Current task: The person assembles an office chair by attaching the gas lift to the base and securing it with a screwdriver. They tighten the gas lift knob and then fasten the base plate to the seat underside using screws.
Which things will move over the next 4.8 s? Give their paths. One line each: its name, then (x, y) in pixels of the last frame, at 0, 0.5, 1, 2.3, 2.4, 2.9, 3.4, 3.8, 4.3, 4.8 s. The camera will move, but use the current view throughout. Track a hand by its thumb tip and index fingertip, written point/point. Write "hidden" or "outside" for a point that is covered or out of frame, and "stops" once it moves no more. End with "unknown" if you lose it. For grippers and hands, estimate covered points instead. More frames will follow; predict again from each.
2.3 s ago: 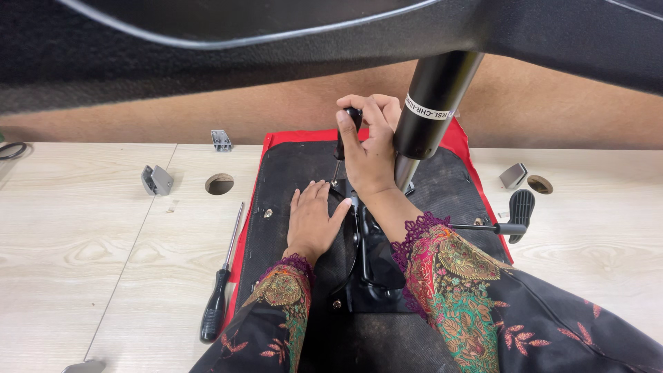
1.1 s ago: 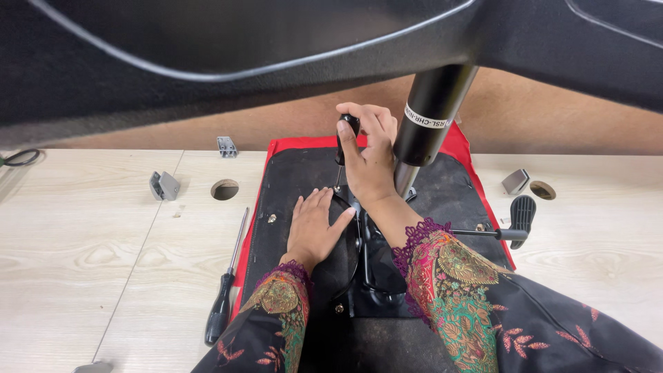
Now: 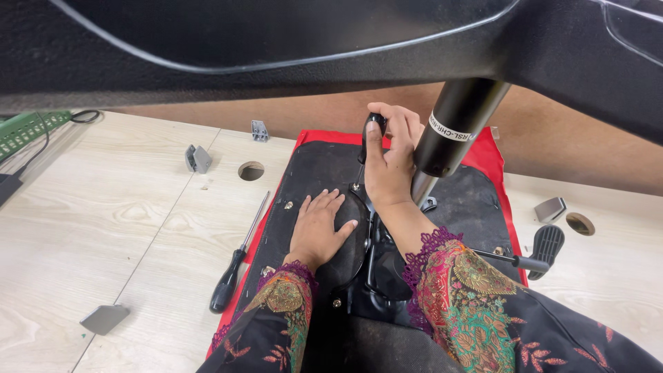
right hand: (367, 126)/(370, 109) (377, 124)/(372, 109) (379, 124)/(369, 113) (371, 125)/(366, 114) (362, 127)/(364, 117) (370, 127)/(369, 113) (381, 126)/(367, 116) (371, 127)/(366, 116) (361, 128)/(362, 118) (362, 128)/(364, 119)

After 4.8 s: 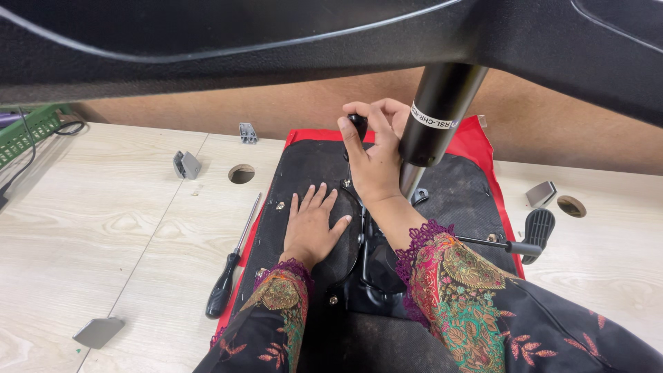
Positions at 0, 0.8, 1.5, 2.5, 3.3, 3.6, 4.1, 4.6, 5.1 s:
right hand: (346, 122)/(347, 112) (355, 117)/(347, 107) (359, 119)/(349, 106) (343, 122)/(346, 114) (358, 120)/(349, 105) (342, 122)/(347, 112) (356, 122)/(351, 106) (361, 120)/(351, 106) (363, 118)/(355, 103)

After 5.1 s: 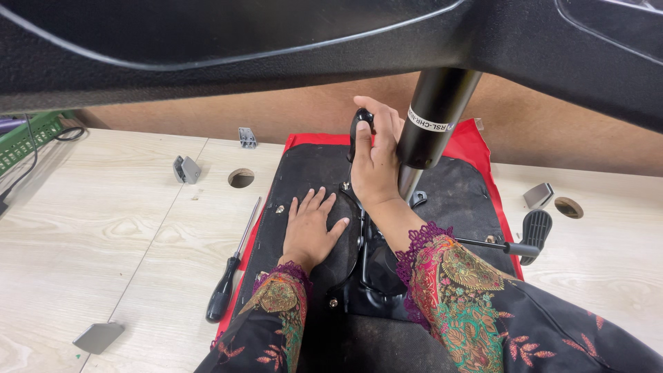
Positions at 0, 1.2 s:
right hand: (361, 123)/(353, 108) (348, 125)/(344, 115)

